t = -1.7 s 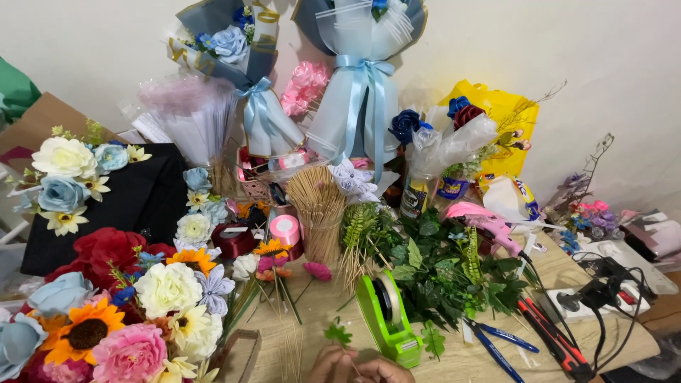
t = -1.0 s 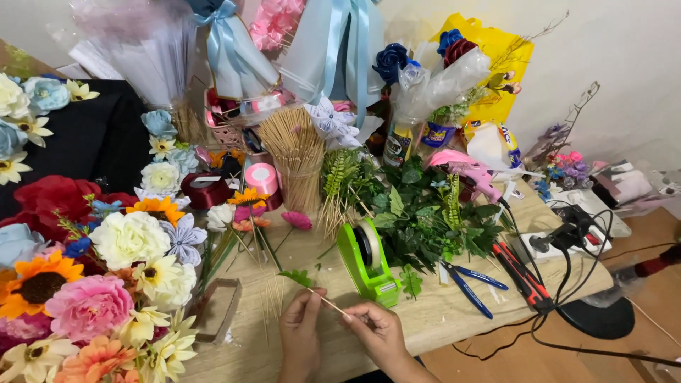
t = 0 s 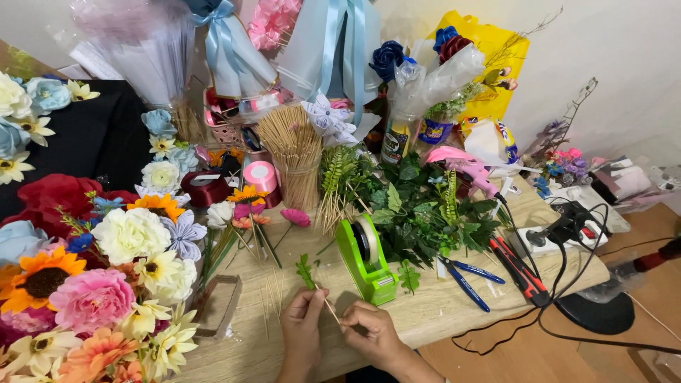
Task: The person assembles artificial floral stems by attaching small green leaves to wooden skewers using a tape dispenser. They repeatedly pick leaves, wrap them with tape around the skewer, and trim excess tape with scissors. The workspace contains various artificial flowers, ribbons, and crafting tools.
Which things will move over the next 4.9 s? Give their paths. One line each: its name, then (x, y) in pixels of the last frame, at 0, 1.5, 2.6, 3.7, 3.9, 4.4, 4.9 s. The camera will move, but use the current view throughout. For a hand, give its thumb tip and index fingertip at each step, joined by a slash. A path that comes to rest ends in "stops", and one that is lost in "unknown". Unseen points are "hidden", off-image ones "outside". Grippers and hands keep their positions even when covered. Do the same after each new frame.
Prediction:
green leaf sprig on a wooden skewer: (312, 282) (302, 338) (309, 348) (308, 348) (287, 319) hidden hidden
blue-handled cutting pliers: (464, 277) (365, 326) (356, 330) (378, 313) (437, 284) (449, 284) (450, 283)
left hand: (320, 293)/(326, 294) (331, 316)/(325, 315) (326, 329)/(325, 327) (326, 328)/(324, 326) (318, 313)/(319, 311) (340, 218)/(338, 204) (348, 200)/(348, 210)
right hand: (341, 325)/(346, 330) (370, 322)/(357, 311) (359, 326)/(340, 314) (380, 317)/(366, 310) (431, 291)/(426, 272) (442, 292)/(443, 268) (443, 289)/(445, 268)

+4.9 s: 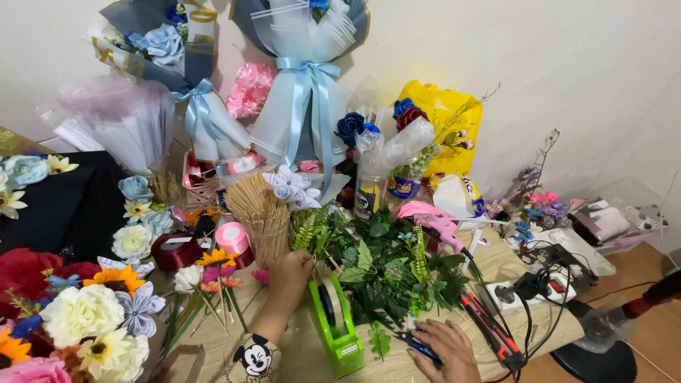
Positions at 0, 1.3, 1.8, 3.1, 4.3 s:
green lobed leaf sprig: (379, 340) (368, 335) (368, 349) outside (241, 361)
left hand: (315, 260)/(315, 270) outside outside outside (259, 378)/(261, 365)
right hand: (411, 353)/(413, 329) (368, 352)/(370, 339) (377, 363)/(373, 346) outside outside

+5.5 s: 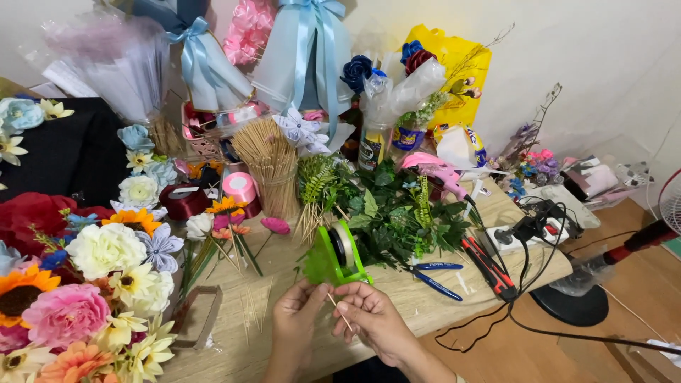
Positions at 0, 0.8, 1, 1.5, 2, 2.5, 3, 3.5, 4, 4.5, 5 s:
green lobed leaf sprig: (317, 268) (349, 282) (348, 283) (348, 287) (348, 287) (344, 290) (334, 277) (334, 266) (336, 269) (335, 269) (333, 274)
short wooden skewer: (339, 312) (341, 324) (345, 327) (344, 330) (344, 333) (337, 332) (337, 318) (339, 303) (339, 305) (339, 306) (330, 314)
left hand: (326, 289)/(325, 282) (343, 317)/(347, 312) (346, 315)/(351, 308) (346, 318)/(350, 316) (344, 319)/(348, 310) (336, 316)/(341, 313) (335, 303)/(336, 295) (336, 292)/(335, 283) (336, 293)/(336, 284) (335, 292)/(337, 284) (329, 299)/(333, 294)
right hand: (337, 307)/(332, 295) (349, 301)/(356, 309) (344, 304)/(350, 312) (348, 307)/(354, 313) (345, 304)/(353, 314) (361, 297)/(354, 290) (361, 266)/(357, 272) (357, 261)/(375, 271) (365, 285)/(378, 293) (365, 288)/(371, 297) (370, 311)/(378, 311)

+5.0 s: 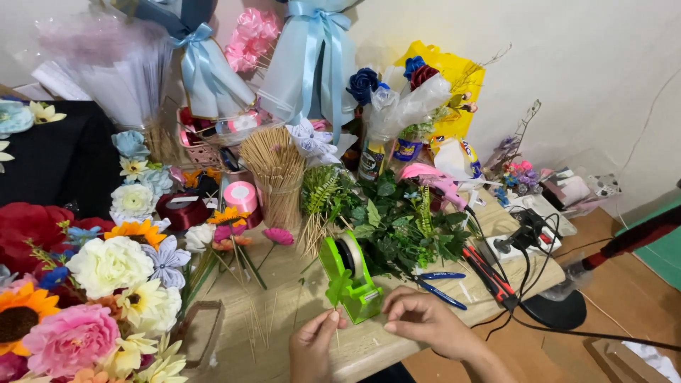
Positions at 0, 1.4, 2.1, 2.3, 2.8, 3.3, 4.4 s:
green lobed leaf sprig: (339, 289) (350, 300) (365, 310) (366, 310) (359, 314) (361, 305) (328, 301)
short wooden skewer: (337, 331) (346, 332) (351, 341) (351, 339) (344, 335) (342, 332) (335, 325)
left hand: (336, 315)/(340, 310) (348, 334)/(352, 330) (350, 343)/(360, 342) (348, 342)/(359, 342) (345, 341)/(348, 325) (341, 339)/(343, 327) (332, 331)/(332, 321)
right hand: (384, 328)/(393, 328) (349, 327)/(354, 324) (357, 335)/(349, 338) (354, 338)/(349, 338) (346, 329)/(342, 328) (339, 325)/(342, 320) (338, 330)/(334, 314)

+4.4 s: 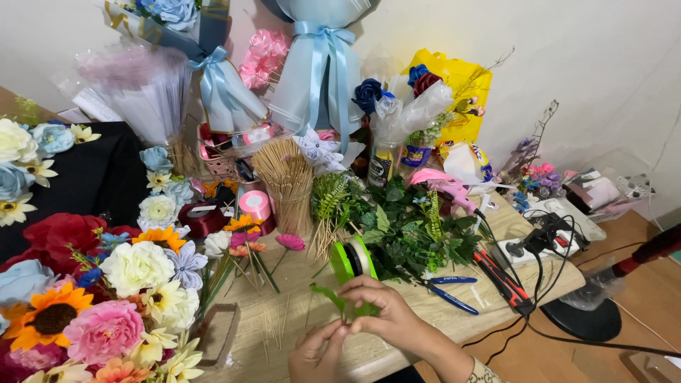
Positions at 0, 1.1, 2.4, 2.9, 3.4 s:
green lobed leaf sprig: (338, 301) (321, 293) (327, 305) (317, 281) (306, 257)
short wooden skewer: (346, 324) (339, 323) (343, 322) (333, 297) (323, 273)
left hand: (344, 331)/(344, 322) (335, 320)/(337, 322) (353, 325)/(358, 327) unknown
right hand: (347, 328)/(344, 313) (345, 335)/(343, 333) (353, 338)/(350, 335) unknown

